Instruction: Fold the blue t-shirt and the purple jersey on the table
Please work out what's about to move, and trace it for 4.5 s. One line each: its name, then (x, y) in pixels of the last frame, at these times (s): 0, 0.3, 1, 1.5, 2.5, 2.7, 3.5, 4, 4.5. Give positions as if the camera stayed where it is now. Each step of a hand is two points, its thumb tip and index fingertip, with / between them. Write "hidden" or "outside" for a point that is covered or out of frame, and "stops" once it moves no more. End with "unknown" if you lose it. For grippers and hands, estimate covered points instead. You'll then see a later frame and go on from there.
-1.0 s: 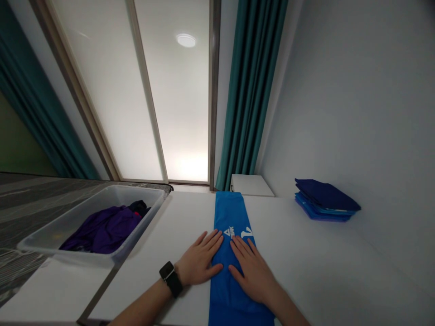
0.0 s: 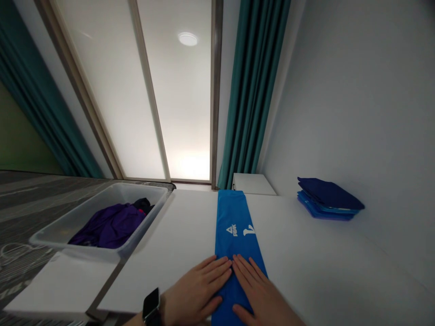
blue t-shirt with white print: (238, 254) (238, 254) (237, 257) (238, 245) (236, 232) (236, 233) (235, 247) stops
left hand: (221, 302)/(237, 269) (227, 324)/(252, 301) (234, 325)/(248, 305) (234, 265)/(233, 278) (224, 224)/(222, 214) (223, 231)/(223, 219) (221, 247)/(223, 243) (218, 244)/(220, 246) (217, 235)/(217, 235)
right hand: (236, 310)/(230, 266) (252, 296)/(241, 273) outside/(249, 310) (264, 283)/(258, 280) (244, 224)/(243, 225) (244, 226)/(243, 227) (241, 244)/(243, 232) (251, 241)/(244, 234) (247, 240)/(243, 232)

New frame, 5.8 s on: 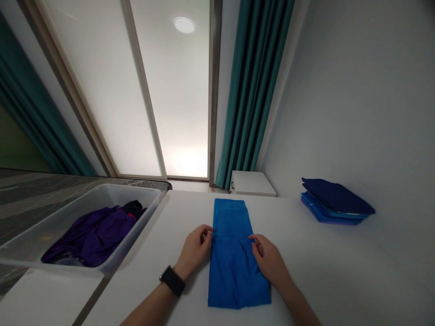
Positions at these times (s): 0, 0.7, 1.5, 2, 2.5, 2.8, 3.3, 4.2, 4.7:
left hand: (211, 233)/(215, 233) (247, 277)/(253, 252) (258, 293)/(257, 256) (257, 296)/(257, 254) (250, 282)/(251, 249) (215, 249)/(225, 233) (207, 240)/(219, 233) (216, 206)/(217, 210) (219, 209)/(218, 210)
right hand: (254, 243)/(248, 239) (267, 277)/(263, 264) (266, 287)/(259, 267) (266, 287)/(253, 259) (261, 282)/(253, 257) (240, 273)/(238, 244) (236, 241)/(230, 233) (239, 237)/(237, 239) (240, 237)/(238, 237)

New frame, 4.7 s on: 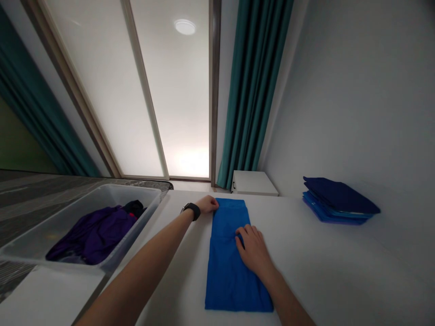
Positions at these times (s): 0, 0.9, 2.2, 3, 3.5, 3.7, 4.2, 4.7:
left hand: (218, 208)/(217, 210) (217, 208)/(218, 206) (211, 206)/(215, 206) (228, 276)/(230, 244) (220, 277)/(229, 250) (217, 323)/(233, 274) (216, 289)/(227, 269) (216, 238)/(211, 244)
right hand: (239, 236)/(237, 237) (243, 234)/(244, 238) (252, 235)/(247, 236) (231, 270)/(233, 245) (234, 285)/(230, 255) (245, 315)/(228, 284) (249, 291)/(238, 273) (248, 239)/(248, 242)

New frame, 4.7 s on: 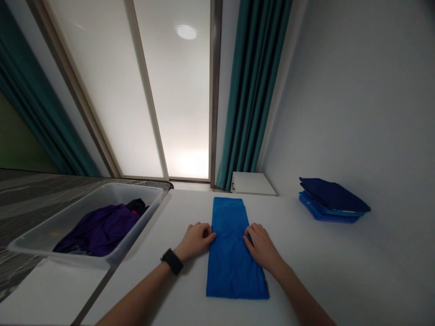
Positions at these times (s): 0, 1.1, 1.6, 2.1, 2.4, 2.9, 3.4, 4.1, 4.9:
left hand: (216, 233)/(211, 239) (242, 268)/(245, 241) (244, 284)/(246, 243) (238, 289)/(239, 244) (228, 288)/(232, 242) (221, 313)/(235, 270) (219, 293)/(223, 287) (207, 270)/(224, 259) (217, 269)/(217, 267)
right hand: (246, 235)/(246, 238) (246, 232)/(244, 235) (247, 245)/(239, 233) (238, 258)/(241, 239) (238, 259)/(241, 239) (238, 272)/(235, 249) (252, 293)/(245, 290) (241, 289)/(234, 286) (244, 245)/(243, 249)

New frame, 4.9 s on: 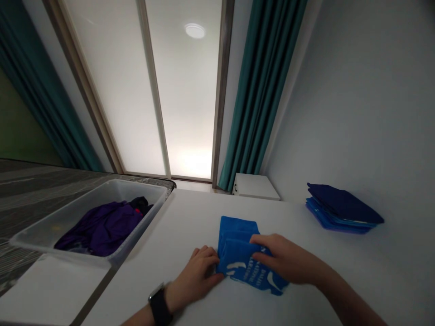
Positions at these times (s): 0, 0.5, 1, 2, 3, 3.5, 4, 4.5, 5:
blue t-shirt with white print: (246, 255) (243, 245) (242, 243) (241, 242) (239, 239) (239, 239) (240, 239) (245, 238) (248, 242)
left hand: (222, 276)/(221, 274) (222, 250)/(219, 264) (221, 246)/(218, 260) (221, 216)/(226, 217) (216, 210)/(220, 209) (227, 232)/(233, 218) (218, 213)/(223, 209) (233, 228)/(238, 217) (227, 231)/(230, 226)
right hand: (253, 253)/(251, 258) (235, 222)/(236, 224) (235, 219)/(237, 222) (249, 216)/(249, 222) (243, 223)/(239, 215) (235, 234)/(234, 219) (239, 230)/(234, 221) (248, 228)/(249, 219) (257, 234)/(252, 222)

